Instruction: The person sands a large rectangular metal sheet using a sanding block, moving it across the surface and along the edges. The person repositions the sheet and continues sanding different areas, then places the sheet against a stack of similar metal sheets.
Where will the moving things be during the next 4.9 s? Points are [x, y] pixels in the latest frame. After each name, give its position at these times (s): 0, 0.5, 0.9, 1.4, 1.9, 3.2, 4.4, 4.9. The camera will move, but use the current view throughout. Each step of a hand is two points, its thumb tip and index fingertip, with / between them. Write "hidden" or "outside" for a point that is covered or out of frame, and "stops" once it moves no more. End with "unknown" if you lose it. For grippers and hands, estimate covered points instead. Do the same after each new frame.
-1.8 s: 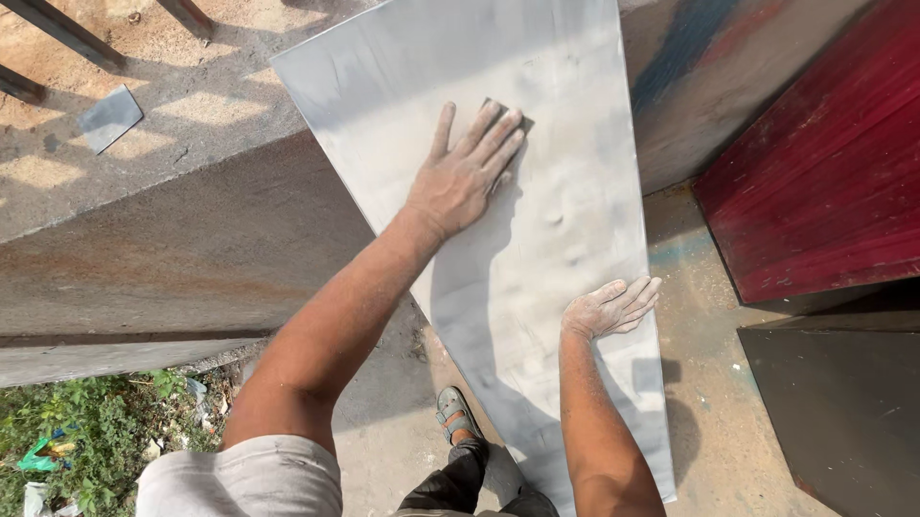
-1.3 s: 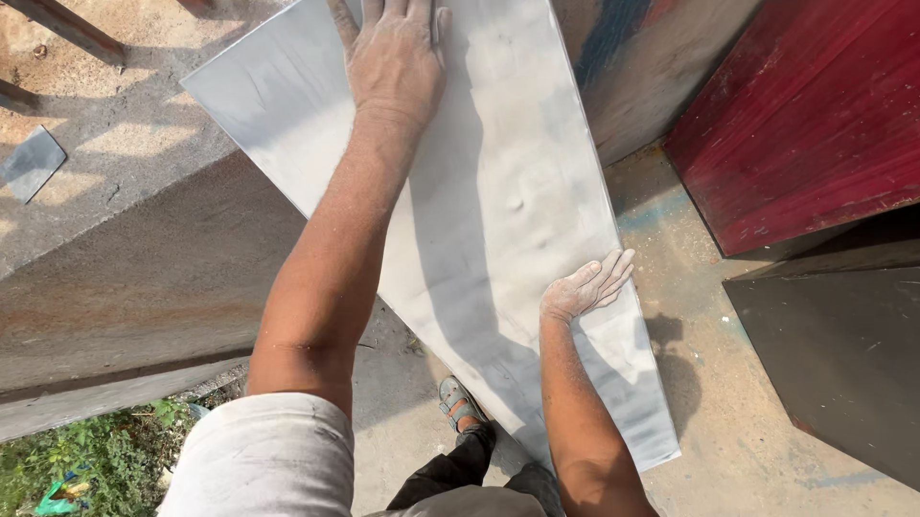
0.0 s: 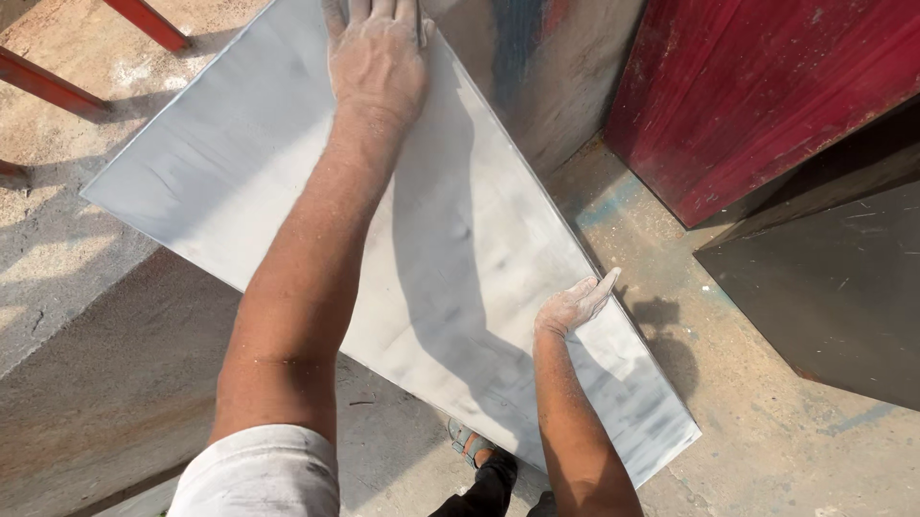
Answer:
large grey-white metal sheet: [424, 251] [449, 254] [449, 261] [450, 246] [435, 264] [463, 252] [432, 260] [402, 253]
small dark sandpaper pad: hidden [121, 158] [234, 130] [418, 143] [338, 29] [279, 277] [446, 359] [472, 281]
left hand: [457, 89]/[452, 47] [229, 161]/[165, 119] [301, 169]/[265, 121] [447, 189]/[438, 136] [399, 105]/[385, 62] [332, 324]/[305, 285] [452, 228]/[458, 167] [445, 227]/[449, 181]
right hand: [592, 278]/[615, 270] [587, 271]/[607, 263] [587, 267]/[606, 260] [587, 268]/[607, 262] [582, 266]/[605, 261] [595, 283]/[611, 275] [418, 348]/[455, 324] [436, 291]/[471, 264]

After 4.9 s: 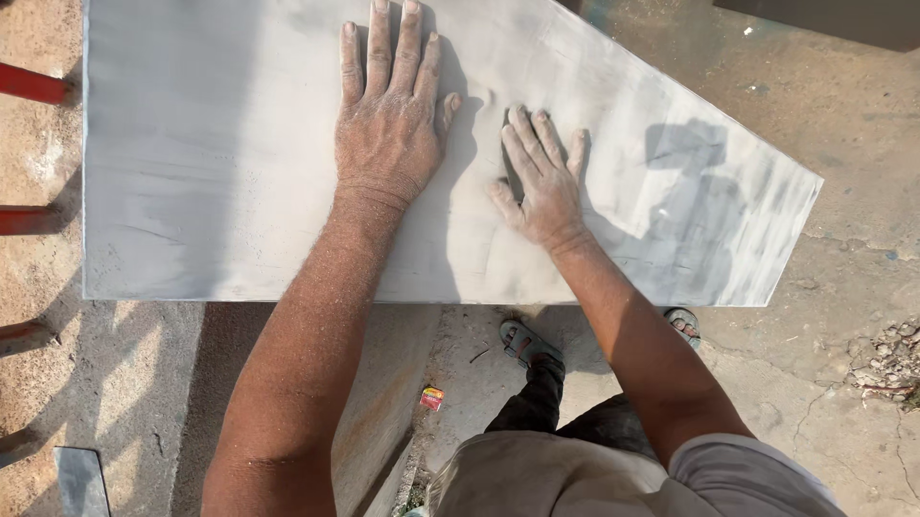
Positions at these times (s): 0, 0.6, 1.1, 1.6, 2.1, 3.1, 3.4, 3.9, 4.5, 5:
large grey-white metal sheet: [431, 165] [457, 157] [481, 140] [514, 126] [534, 148] [518, 168] [537, 172] [545, 169] [548, 182] [562, 182]
small dark sandpaper pad: [520, 151] [582, 128] [575, 259] [596, 282] [635, 215] [637, 271] [637, 286] [671, 296] [681, 301] [624, 303]
left hand: [459, 102]/[429, 45] [465, 95]/[420, 39] [479, 87]/[424, 33] [497, 89]/[426, 46] [505, 106]/[440, 59] [596, 220]/[597, 179] [606, 223]/[609, 179] [621, 262]/[628, 196] [608, 261]/[634, 199] [614, 224]/[613, 180]
right hand: [491, 186]/[508, 134] [548, 165]/[574, 123] [546, 251]/[575, 206] [570, 262]/[598, 228] [605, 228]/[636, 195] [660, 164]/[664, 162] [621, 291]/[647, 275] [653, 306]/[669, 284] [660, 314]/[671, 289] [583, 332]/[608, 293]

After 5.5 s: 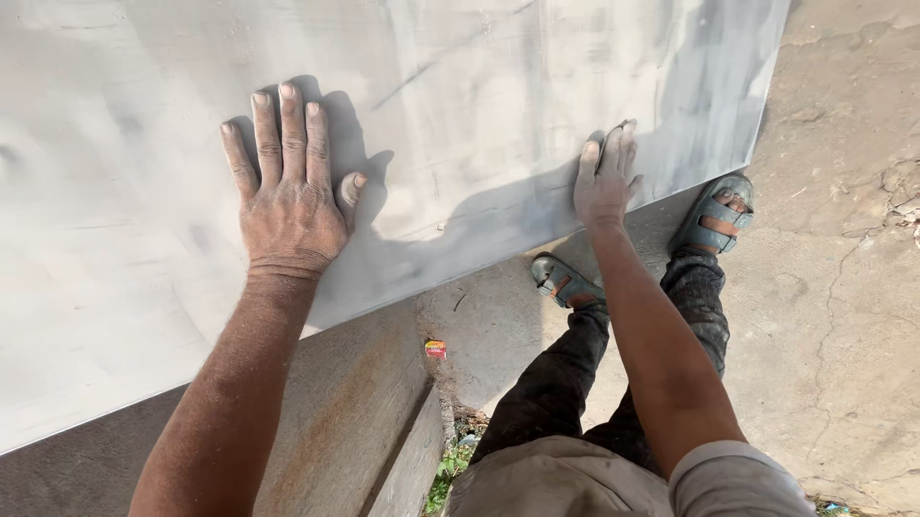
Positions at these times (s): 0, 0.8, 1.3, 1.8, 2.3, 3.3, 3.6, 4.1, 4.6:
large grey-white metal sheet: [273, 136] [228, 152] [235, 163] [233, 151] [226, 154] [370, 115] [368, 113] [389, 115] [386, 131]
small dark sandpaper pad: [615, 148] outside outside outside [432, 20] [543, 223] [526, 10] [538, 87] [545, 190]
left hand: [370, 168]/[320, 102] [388, 182]/[366, 121] [395, 182]/[376, 120] [403, 188]/[374, 121] [405, 206]/[366, 122] outside outside outside outside
right hand: [542, 156]/[579, 124] outside outside outside [406, 105]/[435, 37] [504, 224]/[521, 188] [498, 99]/[516, 54] [505, 134]/[520, 100] [499, 188]/[518, 148]

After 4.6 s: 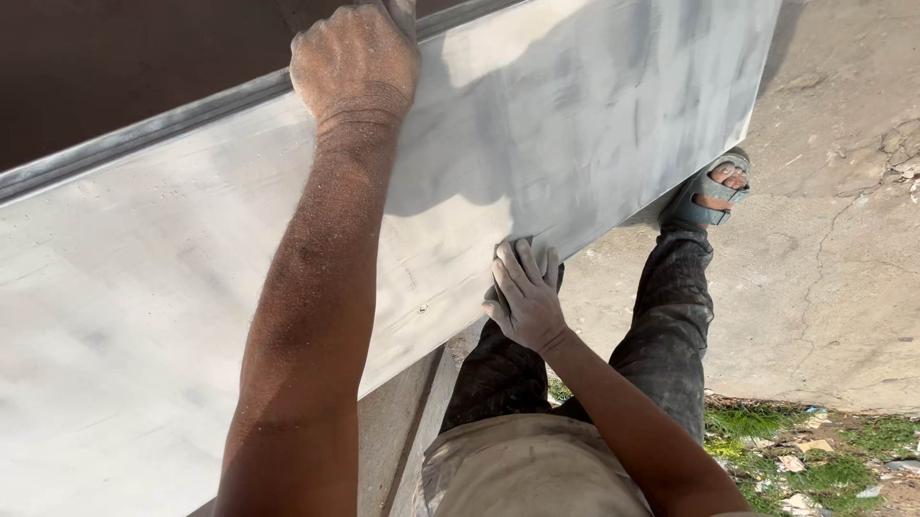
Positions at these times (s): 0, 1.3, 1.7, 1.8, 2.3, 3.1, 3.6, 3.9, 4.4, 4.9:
large grey-white metal sheet: [345, 237] hidden hidden [339, 258] [340, 252] [534, 299] outside hidden hidden [277, 409]
small dark sandpaper pad: [517, 266] [490, 293] [440, 242] [611, 53] [449, 71] hidden hidden outside hidden [437, 88]
right hand: [470, 270]/[486, 220] [508, 284]/[516, 288] [453, 238]/[474, 184] [522, 104]/[549, 49] [481, 71]/[464, 17] outside unknown

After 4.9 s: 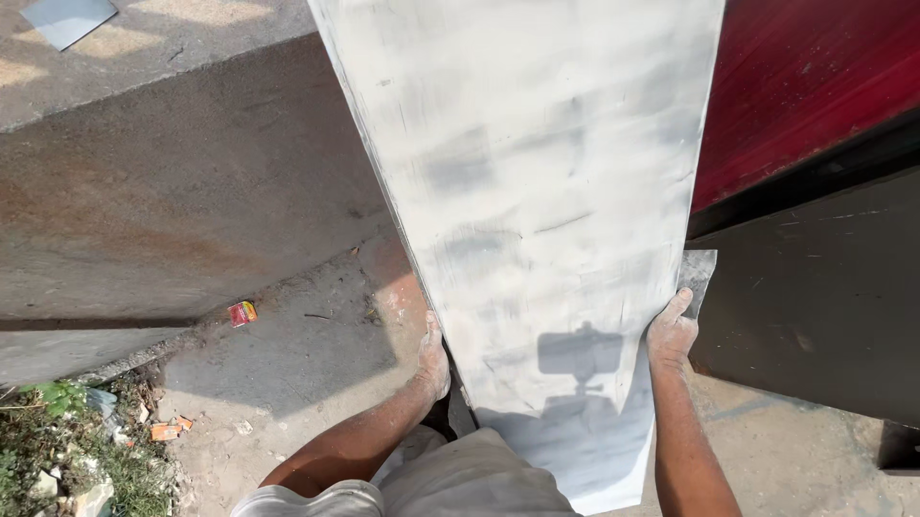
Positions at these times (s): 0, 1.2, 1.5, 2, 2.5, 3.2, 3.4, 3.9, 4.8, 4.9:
large grey-white metal sheet: [539, 237] [509, 236] [509, 236] [466, 138] [488, 113] [486, 93] [464, 99] [439, 100] [415, 127] [427, 129]
small dark sandpaper pad: [696, 283] [485, 320] [532, 313] [524, 230] [516, 52] [576, 216] [558, 77] outside outside [324, 21]
left hand: [430, 316]/[454, 315] [482, 328]/[476, 337] [522, 329]/[514, 335] [396, 120]/[428, 92] [376, 83]/[394, 41] [372, 77]/[399, 34] [380, 81]/[403, 30] [375, 96]/[408, 24] outside outside
right hand: [683, 288]/[662, 310] [499, 365]/[529, 331] [527, 328]/[548, 314] [508, 207]/[539, 214] [487, 99]/[522, 88] [552, 173]/[576, 172] [525, 80]/[555, 64] outside [343, 8]/outside [344, 47]/[337, 1]

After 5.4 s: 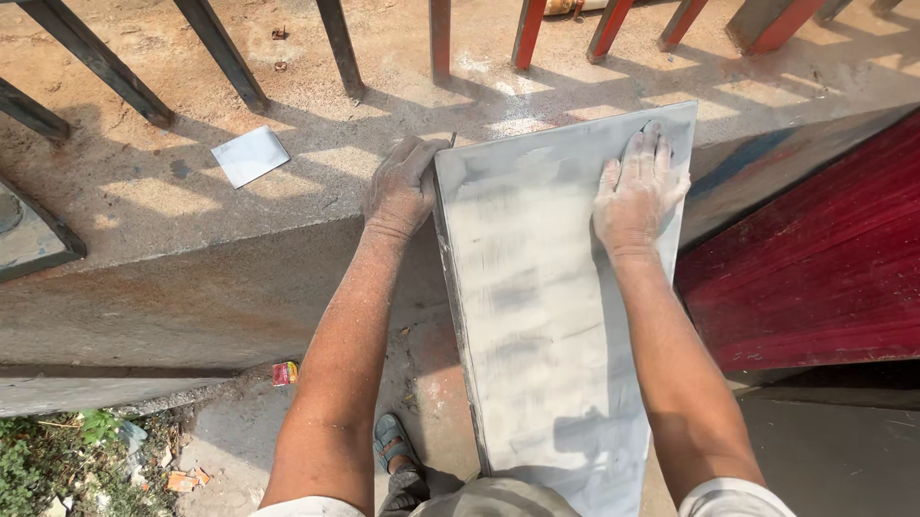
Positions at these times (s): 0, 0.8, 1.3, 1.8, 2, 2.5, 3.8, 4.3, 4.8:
large grey-white metal sheet: [558, 316] [567, 317] [560, 305] [556, 311] [556, 298] [542, 300] hidden [537, 338] [545, 333]
small dark sandpaper pad: [645, 148] [486, 205] [682, 129] [554, 134] [501, 276] [465, 185] [510, 422] [544, 436] [549, 333]
left hand: [429, 163]/[443, 143] [437, 164]/[441, 143] [433, 171]/[432, 143] [433, 181]/[421, 135] [435, 174]/[420, 134] [433, 172]/[422, 147] unknown
right hand: [572, 168]/[592, 134] [527, 204]/[550, 162] [584, 154]/[604, 119] [516, 185]/[548, 141] [454, 275]/[471, 228] [434, 233]/[450, 188] [459, 396]/[499, 385] [528, 397]/[555, 406] [524, 354]/[559, 349]

